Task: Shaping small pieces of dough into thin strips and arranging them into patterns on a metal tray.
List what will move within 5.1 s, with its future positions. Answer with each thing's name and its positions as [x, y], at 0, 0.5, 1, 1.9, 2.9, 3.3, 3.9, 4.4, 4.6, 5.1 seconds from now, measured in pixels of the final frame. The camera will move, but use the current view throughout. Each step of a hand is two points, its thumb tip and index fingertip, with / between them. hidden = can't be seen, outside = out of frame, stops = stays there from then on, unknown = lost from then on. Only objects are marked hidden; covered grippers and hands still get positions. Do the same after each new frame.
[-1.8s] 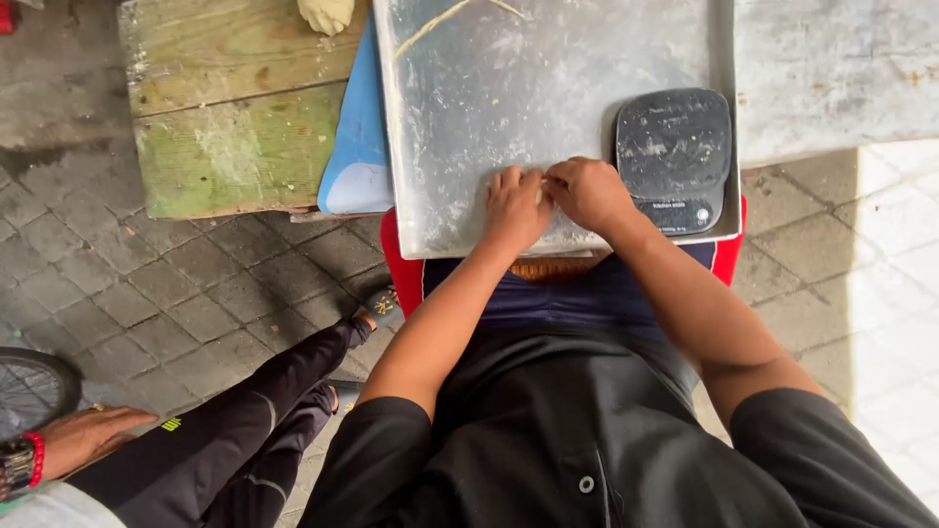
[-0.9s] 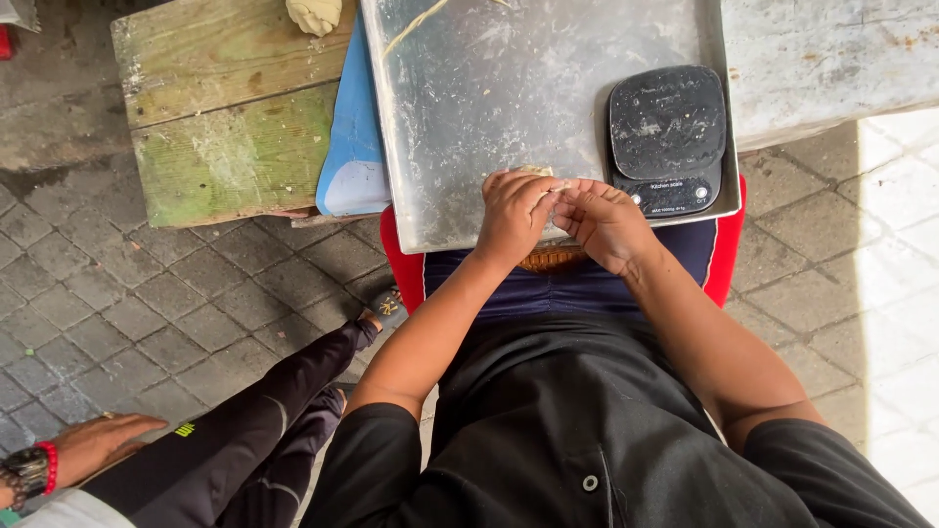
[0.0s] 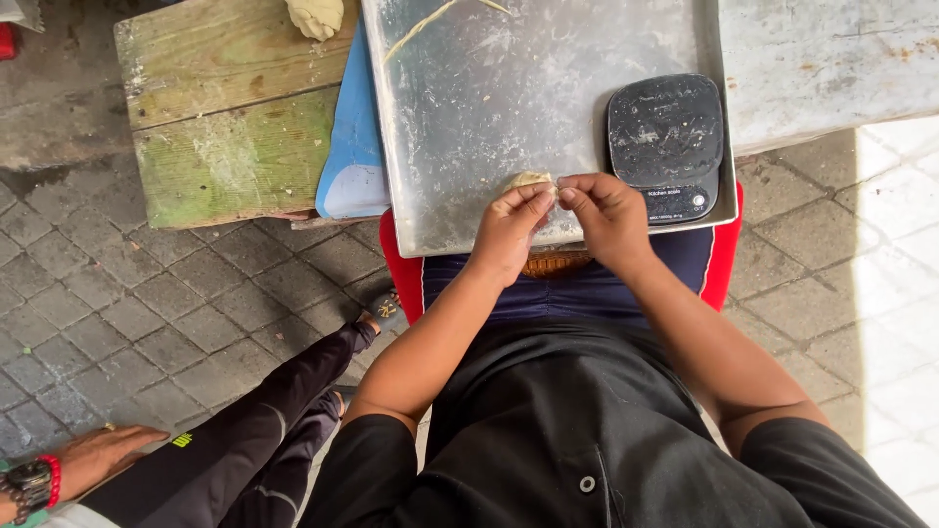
small dough lump: [527, 182] [527, 182] [533, 197] [526, 203] stops
small dough piece: [556, 192] [595, 200] [663, 137] [481, 190] hidden hidden hidden hidden hidden [524, 171]
left hand: [550, 196]/[554, 188] [542, 228]/[545, 224] [523, 198]/[521, 198] [395, 168]/[485, 104] [453, 164]/[516, 125] [519, 167]/[533, 116] [516, 168]/[537, 115] [474, 152]/[537, 85] [470, 149]/[528, 76] [449, 155]/[541, 101]
right hand: [564, 189]/[562, 185] [576, 197]/[576, 194] [684, 130]/[676, 132] [504, 184]/[480, 185] [508, 217]/[504, 212] [540, 109]/[562, 57] [583, 106]/[623, 51] [573, 104]/[621, 42] [526, 146]/[565, 74] [542, 153]/[547, 131]

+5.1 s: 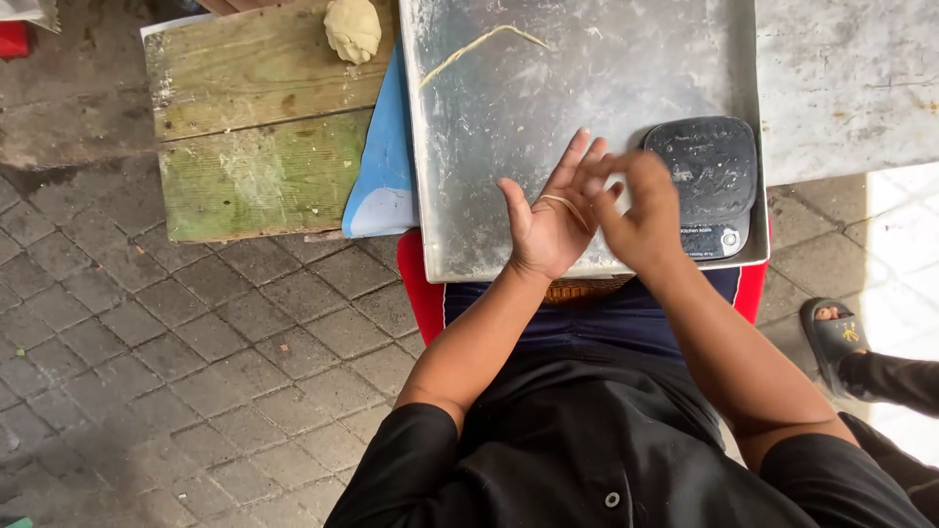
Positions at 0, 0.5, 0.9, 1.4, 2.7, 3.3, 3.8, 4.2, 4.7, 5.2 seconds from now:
small dough lump: [555, 230] [555, 230] [555, 230] [555, 230] [555, 230] [555, 230] [555, 230] [555, 230] [566, 224] [578, 219]
small dough piece: [566, 204] [550, 196] [560, 95] [559, 85] [551, 48] [552, 42] [550, 40] [550, 50] stops
left hand: [492, 185]/[585, 136] [472, 165]/[544, 131] [420, 158]/[466, 132] [549, 102]/[543, 87] [542, 63]/[538, 61] [532, 65]/[530, 57] [522, 78]/[527, 56] [554, 173]/[552, 137] [582, 230]/[570, 203] [578, 228]/[571, 208]
right hand: [587, 189]/[594, 167] [558, 198]/[566, 195] [574, 87]/[564, 82] [583, 78]/[570, 64] [562, 36]/[556, 32] [579, 23]/[568, 15] [581, 43]/[568, 31] [576, 201]/[561, 185] [585, 214]/[578, 203] [585, 220]/[584, 208]

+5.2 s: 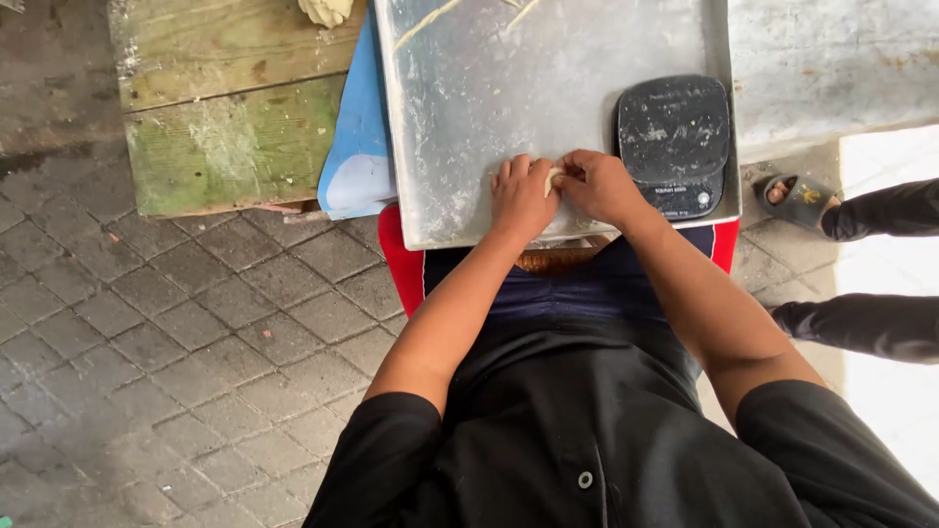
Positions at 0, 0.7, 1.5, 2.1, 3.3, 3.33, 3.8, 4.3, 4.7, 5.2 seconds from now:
small dough lump: [553, 180] [551, 179] [550, 182] [533, 189] stops
small dough piece: hidden [576, 167] [606, 158] [631, 151] [592, 188] [590, 189] [574, 198] [556, 210] [558, 226] [602, 172]
left hand: [553, 192]/[546, 172] [558, 187]/[551, 164] [554, 197]/[548, 160] [560, 196]/[558, 174] [513, 190]/[510, 167] [514, 189]/[513, 167] [499, 159]/[558, 130] [558, 204]/[562, 211] [559, 222]/[556, 231] [528, 202]/[517, 201]
right hand: [559, 181]/[559, 170] [570, 162]/[574, 161] [661, 122]/[656, 116] [635, 159]/[636, 141] [593, 184]/[591, 182] [589, 185]/[587, 182] [536, 213]/[540, 204] [557, 209]/[561, 202] [557, 232]/[563, 227] [603, 169]/[605, 162]

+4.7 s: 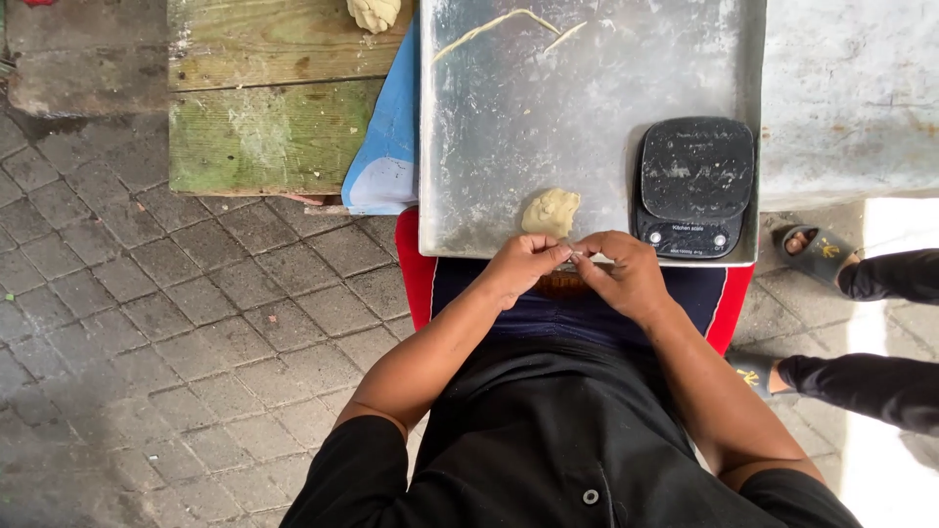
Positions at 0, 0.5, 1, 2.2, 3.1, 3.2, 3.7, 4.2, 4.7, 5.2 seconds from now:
small dough piece: [572, 252] [622, 205] [591, 213] hidden [535, 194] [530, 189] [595, 57] [584, 37] [589, 27] [594, 23]
left hand: [574, 248]/[570, 257] [545, 224]/[535, 222] [546, 179]/[543, 184] [538, 177]/[561, 135] [466, 174]/[548, 128] [469, 173]/[545, 124] [540, 115]/[540, 103] [573, 47]/[565, 18] [581, 38]/[576, 32] [580, 34]/[578, 31]
right hand: [571, 258]/[578, 254] [623, 202]/[626, 196] [593, 216]/[601, 210] [527, 185]/[605, 125] [554, 183]/[559, 171] [533, 209]/[539, 194] [602, 54]/[597, 47] [601, 33]/[599, 27] [603, 19]/[599, 16] [610, 19]/[601, 11]

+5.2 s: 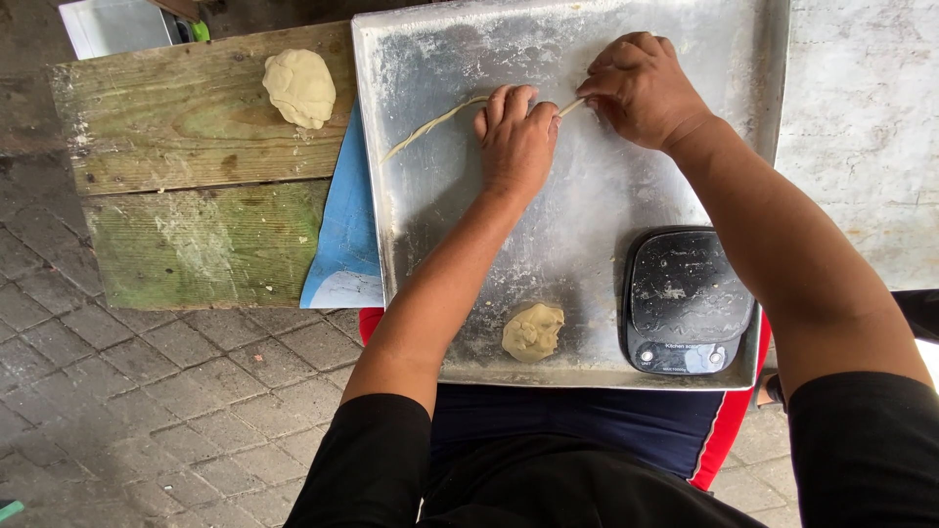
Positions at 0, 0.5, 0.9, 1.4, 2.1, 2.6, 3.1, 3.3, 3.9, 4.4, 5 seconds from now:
small dough lump: [533, 333] [533, 333] [533, 333] [533, 333] [549, 315] [552, 303] [535, 336] stops
small dough piece: hidden hidden hidden hidden hidden [586, 340] [682, 311] [598, 370] hidden hidden [521, 394]
left hand: [557, 123]/[553, 120] [555, 125]/[552, 121] [537, 150]/[537, 133] [503, 323]/[499, 311] [555, 352]/[541, 307] [560, 337]/[548, 315] [537, 388]/[532, 367] [537, 377]/[550, 344] [484, 435]/[504, 339] [479, 396]/[581, 317] [427, 339]/[534, 296]
right hand: [592, 99]/[580, 92] [593, 92]/[585, 86] [621, 98]/[603, 101] [554, 173]/[562, 138] [561, 328]/[555, 316] [585, 327]/[591, 314] [692, 298]/[690, 299] [601, 351]/[601, 349] [487, 458]/[498, 405] [568, 394]/[614, 336] [666, 378]/[632, 291]

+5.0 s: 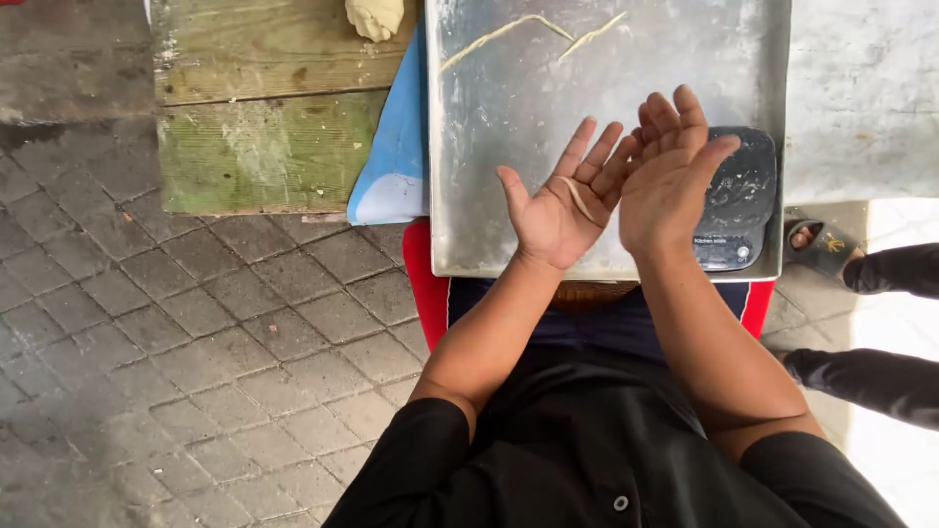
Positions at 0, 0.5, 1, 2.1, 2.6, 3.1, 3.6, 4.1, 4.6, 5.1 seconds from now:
small dough lump: [568, 228] [568, 228] [568, 228] [568, 228] [568, 228] [568, 228] [568, 228] [580, 228] [580, 219] [589, 239]
small dough piece: [578, 198] [567, 144] [627, 42] [638, 6] [634, 5] [633, 4] [611, 21] stops
small dough piece: hidden hidden hidden hidden hidden hidden hidden hidden [595, 214] [617, 222]
left hand: [489, 170]/[590, 119] [522, 120]/[573, 91] [605, 48]/[599, 16] [618, 22]/[613, 21] [617, 21]/[613, 21] [617, 20]/[612, 21] [601, 62]/[600, 51] [587, 238]/[577, 190] [583, 235]/[580, 208] [613, 230]/[612, 215]
right hand: [715, 146]/[679, 96] [587, 162]/[595, 155] [646, 39]/[641, 30] outside [648, 2]/outside [647, 1]/outside [658, 62]/[651, 61] [583, 220]/[581, 212] [595, 219]/[594, 212] [616, 225]/[615, 221]

